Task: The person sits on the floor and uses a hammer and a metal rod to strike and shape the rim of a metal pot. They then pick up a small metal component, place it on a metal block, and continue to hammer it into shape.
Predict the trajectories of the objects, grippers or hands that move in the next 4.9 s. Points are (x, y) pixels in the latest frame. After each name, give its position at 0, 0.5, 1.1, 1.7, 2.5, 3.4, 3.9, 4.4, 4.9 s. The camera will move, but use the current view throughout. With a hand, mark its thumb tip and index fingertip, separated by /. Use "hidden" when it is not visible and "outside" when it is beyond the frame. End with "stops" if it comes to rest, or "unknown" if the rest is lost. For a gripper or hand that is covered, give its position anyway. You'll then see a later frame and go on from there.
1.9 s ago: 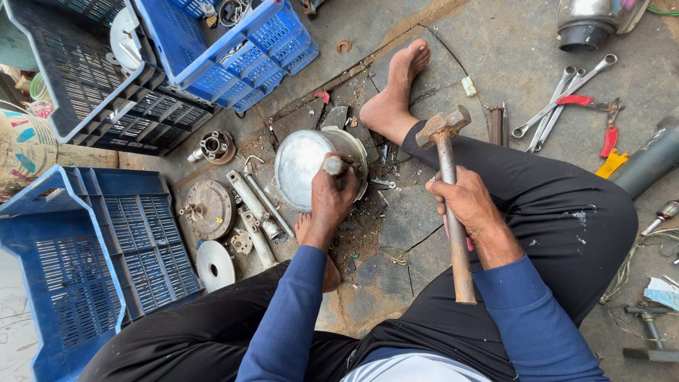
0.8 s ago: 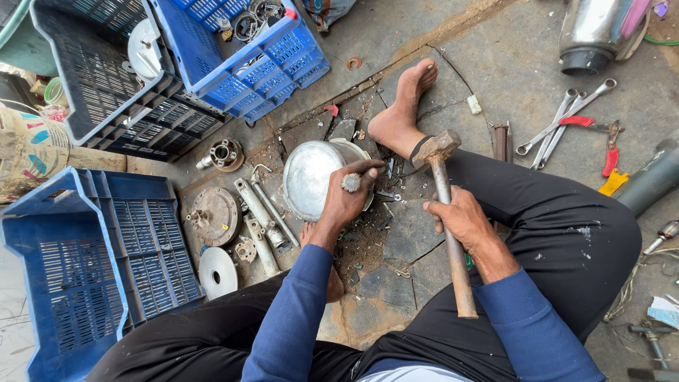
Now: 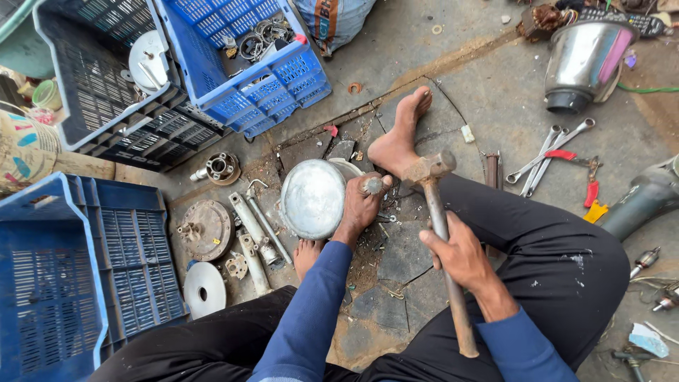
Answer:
metal-handled hammer: (440, 233) (436, 249) (409, 244) (435, 226) (464, 238) (470, 249) (478, 255) (500, 249) (482, 273)
steel chisel rod: (370, 188) (362, 189) (361, 196) (371, 190) (407, 222) (403, 215) (382, 207) (375, 203) (342, 186)
left hand: (390, 177)/(374, 192) (383, 178)/(372, 193) (382, 193)/(379, 185) (386, 191)/(381, 194) (420, 221)/(413, 211) (410, 214)/(402, 214) (394, 202)/(388, 205) (387, 196)/(382, 200) (359, 181)/(353, 190)
right hand: (422, 233)/(429, 229) (414, 257)/(422, 247) (394, 237)/(407, 234) (429, 230)/(444, 230) (466, 239)/(463, 258) (470, 256)/(465, 272) (457, 282)/(460, 270) (502, 276)/(480, 265) (488, 282)/(471, 288)

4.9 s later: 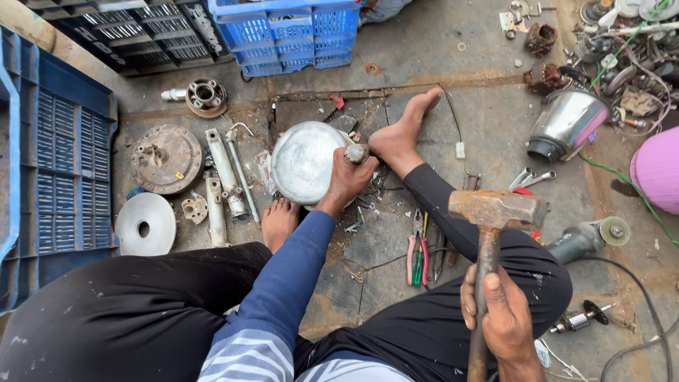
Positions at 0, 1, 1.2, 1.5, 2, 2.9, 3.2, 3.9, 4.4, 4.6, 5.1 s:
metal-handled hammer: (487, 267) (459, 282) (452, 287) (434, 263) (553, 312) (444, 248) (461, 249) (415, 236) (421, 239) (388, 267) (388, 267)
steel chisel rod: (355, 157) (382, 185) (378, 180) (380, 193) (373, 195) (375, 202) (393, 251) (361, 248) (392, 255) stops
aluminium pot: (313, 163) (313, 163) (313, 163) (313, 163) (313, 163) (313, 163) (313, 163) (313, 163) (313, 163) (332, 163) (333, 169)
left hand: (374, 157)/(364, 165) (392, 190)/(385, 187) (389, 184)/(381, 184) (393, 195)/(390, 191) (391, 194)/(385, 192) (393, 210)/(391, 199) (409, 267)/(406, 256) (390, 262)/(391, 256) (364, 199)/(343, 168) (363, 197)/(322, 145) (335, 169)/(285, 138)
right hand: (495, 275)/(468, 279) (459, 274)/(442, 281) (450, 272)/(436, 282) (426, 246)/(422, 258) (506, 293)/(494, 274) (460, 245)/(446, 259) (455, 237)/(455, 251) (399, 237)/(413, 224) (393, 238)/(410, 212) (387, 230)/(408, 204) (353, 227)/(377, 193)

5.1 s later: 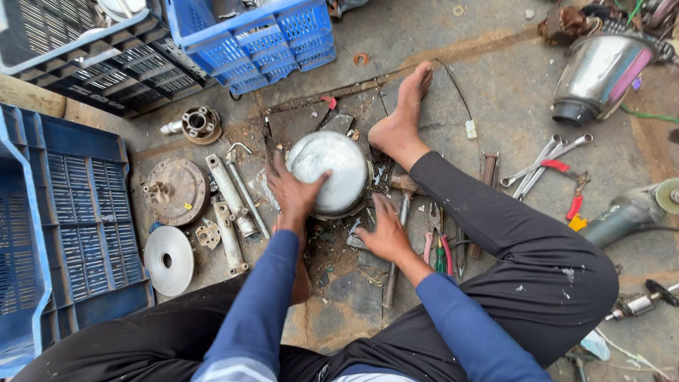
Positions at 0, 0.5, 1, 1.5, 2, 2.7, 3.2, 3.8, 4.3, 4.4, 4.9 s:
aluminium pot: (328, 174) (314, 155) (311, 186) (365, 182) (377, 195) (342, 199) (300, 192) (296, 165) (299, 169) (301, 169) (263, 165)
left hand: (329, 174)/(273, 153) (248, 128)/(257, 138) (247, 188)/(276, 164) (272, 179)/(287, 154) (362, 235)/(330, 157) (301, 172)/(295, 161) (280, 156)/(254, 162) (336, 150)/(312, 125) (275, 159)/(247, 166) (269, 164)/(256, 171) (237, 154)/(210, 155)
right hand: (358, 230)/(378, 190) (337, 253)/(360, 189) (372, 291)/(370, 231) (441, 221)/(418, 173) (449, 183)/(403, 178) (415, 190)/(375, 182) (344, 219)/(312, 216) (305, 202)/(270, 214) (385, 215)/(414, 200) (365, 214)/(385, 194) (273, 223)/(300, 176)

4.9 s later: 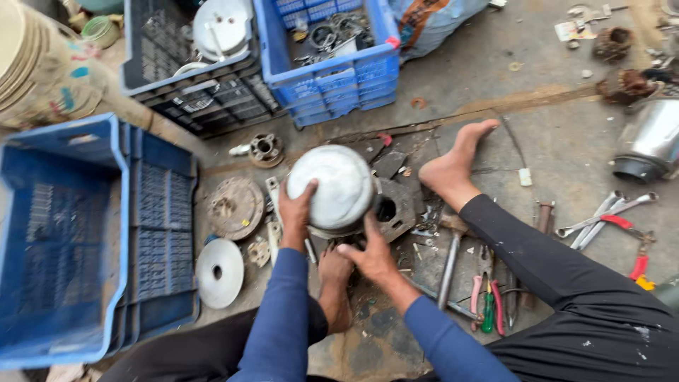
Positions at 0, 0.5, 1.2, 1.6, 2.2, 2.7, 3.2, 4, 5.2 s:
metal-handled hammer: (449, 265) (449, 265) (449, 265) (449, 271) (524, 234) (483, 225) (445, 250) (464, 265) (455, 266)
aluminium pot: (331, 191) (347, 187) (379, 196) stops
left hand: (316, 179)/(288, 177) (333, 180)/(306, 177) (366, 189)/(335, 180) (407, 231)/(405, 177) (401, 231)/(389, 171) stops
right hand: (341, 247)/(368, 206) (351, 242)/(384, 205) (438, 255)/(460, 240) (441, 266)/(439, 269) (479, 256)/(485, 262) (464, 237)/(477, 240) (432, 266)/(444, 266) (458, 273)/(472, 276) (480, 282)/(489, 272)

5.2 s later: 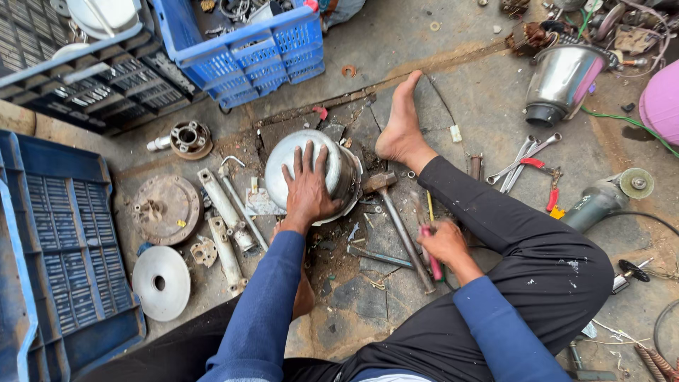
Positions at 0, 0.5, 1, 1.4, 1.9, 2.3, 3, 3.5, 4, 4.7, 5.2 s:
pink-handled pliers: (428, 242) (402, 214) (385, 192) (383, 189) (379, 186) (380, 180) hidden hidden hidden hidden hidden
right hand: (421, 237)/(428, 226) (416, 230)/(405, 216) (409, 212)/(397, 199) (408, 206)/(397, 196) (409, 199)/(398, 184) (399, 193)/(405, 171) (385, 196)/(394, 193) (362, 184)/(366, 185) (361, 180)/(364, 182) (361, 182)/(365, 188) (372, 197)/(365, 188)

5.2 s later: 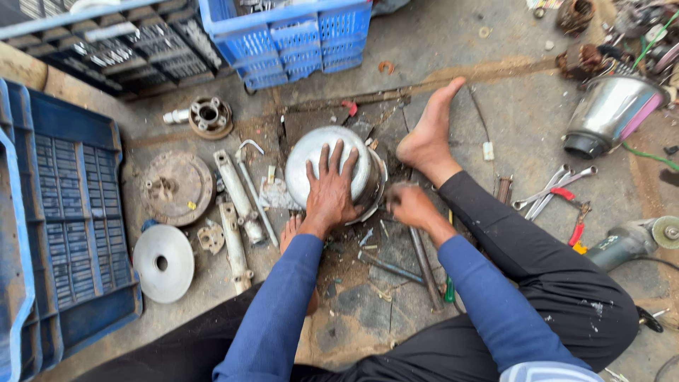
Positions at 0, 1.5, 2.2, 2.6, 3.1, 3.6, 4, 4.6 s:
metal-handled hammer: (417, 241) (417, 241) (417, 236) (417, 232) (441, 224) (440, 226) (438, 227) (429, 229)
steel chisel rod: (397, 271) (397, 271) (397, 271) (407, 270) (402, 281) (379, 190) (376, 170) (404, 173)
left hand: (359, 211)/(353, 149) (360, 210)/(353, 148) (360, 211)/(353, 148) (390, 269)/(401, 254) (403, 286)/(403, 278) (385, 190)/(383, 179) (381, 170)/(379, 165) (418, 179)/(412, 179)
right hand: (392, 204)/(387, 192) (394, 213)/(394, 205) (406, 238)/(418, 231) (418, 249)/(423, 242) (435, 236)/(437, 236) (427, 235)/(432, 236) (425, 237)/(434, 240) (414, 229)/(412, 223)

